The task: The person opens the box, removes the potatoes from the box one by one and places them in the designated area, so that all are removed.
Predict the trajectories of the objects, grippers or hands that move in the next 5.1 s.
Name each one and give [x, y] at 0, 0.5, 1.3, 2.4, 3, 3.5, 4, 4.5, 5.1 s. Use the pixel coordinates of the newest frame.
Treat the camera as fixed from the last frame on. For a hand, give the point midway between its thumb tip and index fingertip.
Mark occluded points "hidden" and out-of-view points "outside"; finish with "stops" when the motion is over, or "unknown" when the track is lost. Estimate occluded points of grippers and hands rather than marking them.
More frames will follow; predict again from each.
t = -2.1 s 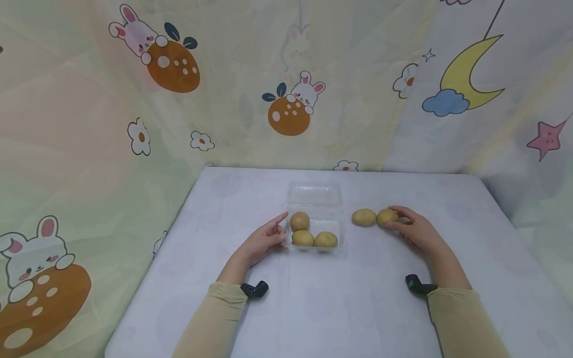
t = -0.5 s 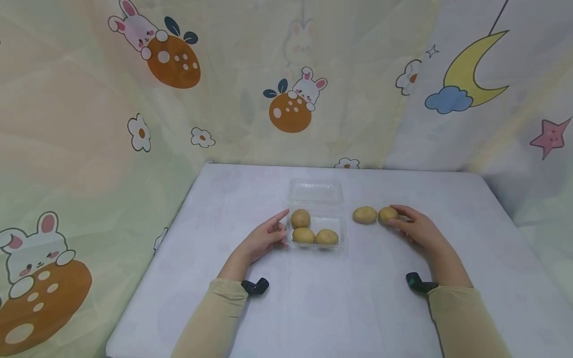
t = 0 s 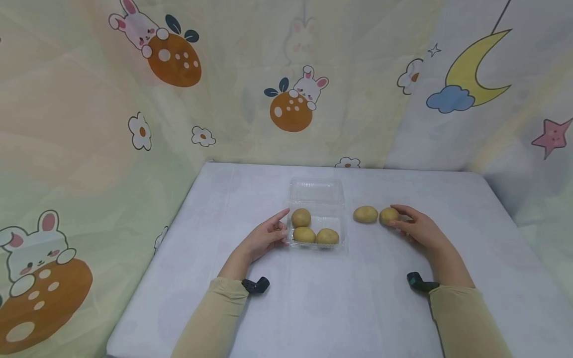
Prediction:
right hand: [393, 215] [393, 215] [395, 214] [375, 207] [345, 220] [332, 234] [331, 221] [329, 230] [330, 235]

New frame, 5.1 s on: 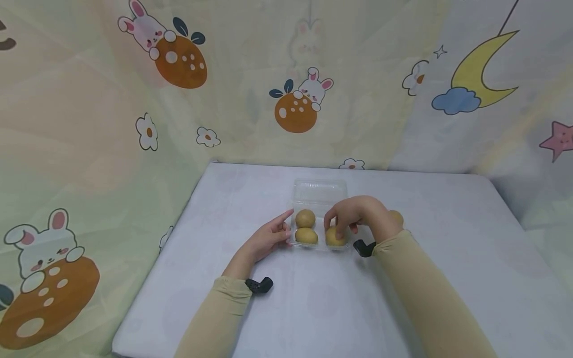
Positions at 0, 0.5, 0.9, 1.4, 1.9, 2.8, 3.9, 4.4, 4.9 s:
yellow oval potato: [335, 236] [326, 232] [327, 232] [327, 233] [326, 233] [325, 233] [329, 225] [346, 214] [372, 214]
right hand: [334, 236] [326, 229] [328, 226] [329, 229] [329, 231] [327, 232] [331, 224] [351, 213] [378, 212]

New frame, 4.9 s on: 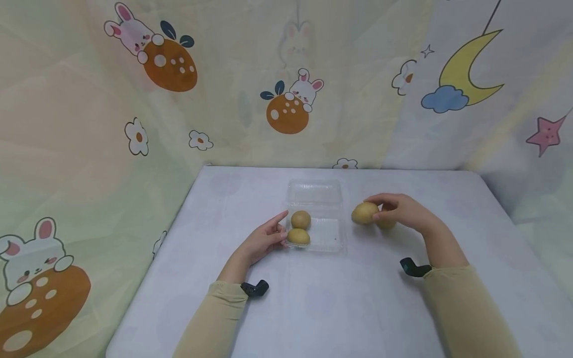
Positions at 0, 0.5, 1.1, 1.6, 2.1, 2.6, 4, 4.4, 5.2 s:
yellow oval potato: [365, 213] [386, 214] [409, 218] stops
right hand: [371, 211] [394, 212] [417, 217] [420, 219] [419, 221] [419, 219] [418, 218] [420, 217] [413, 202]

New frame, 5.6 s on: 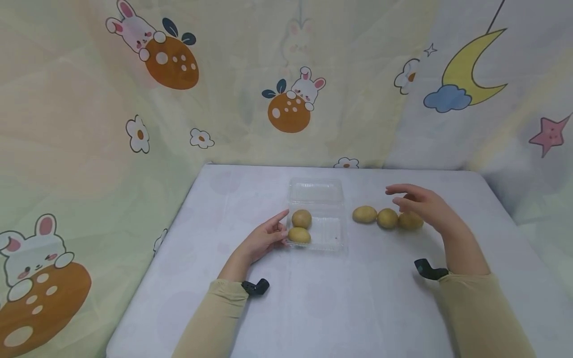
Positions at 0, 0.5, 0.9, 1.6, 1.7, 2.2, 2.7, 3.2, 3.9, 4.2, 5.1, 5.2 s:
right hand: [393, 195] [362, 196] [344, 199] [322, 208] [319, 210] [311, 215] [305, 219] [301, 219] [300, 220] [300, 220] [300, 217] [302, 215]

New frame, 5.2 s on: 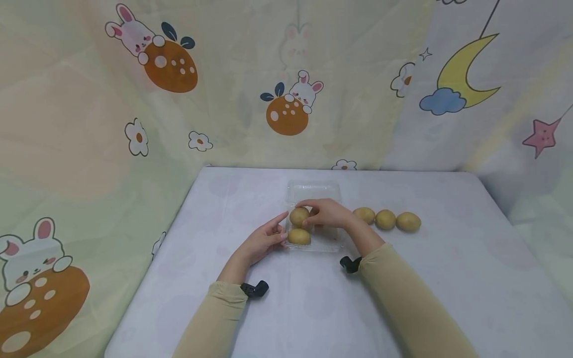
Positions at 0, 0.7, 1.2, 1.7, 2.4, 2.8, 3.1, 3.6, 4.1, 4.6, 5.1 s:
round brownish potato: [300, 217] [321, 210] [344, 216] [360, 228] [367, 236] stops
right hand: [300, 217] [323, 211] [347, 217] [363, 229] [371, 236] [371, 238] [371, 237] [371, 237] [372, 236] stops

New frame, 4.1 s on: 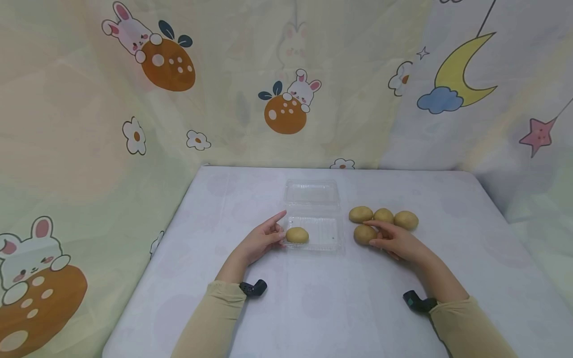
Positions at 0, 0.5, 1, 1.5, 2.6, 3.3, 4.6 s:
right hand: [370, 234] [371, 232] [373, 231] [375, 228] [329, 213] [311, 218] [302, 228]

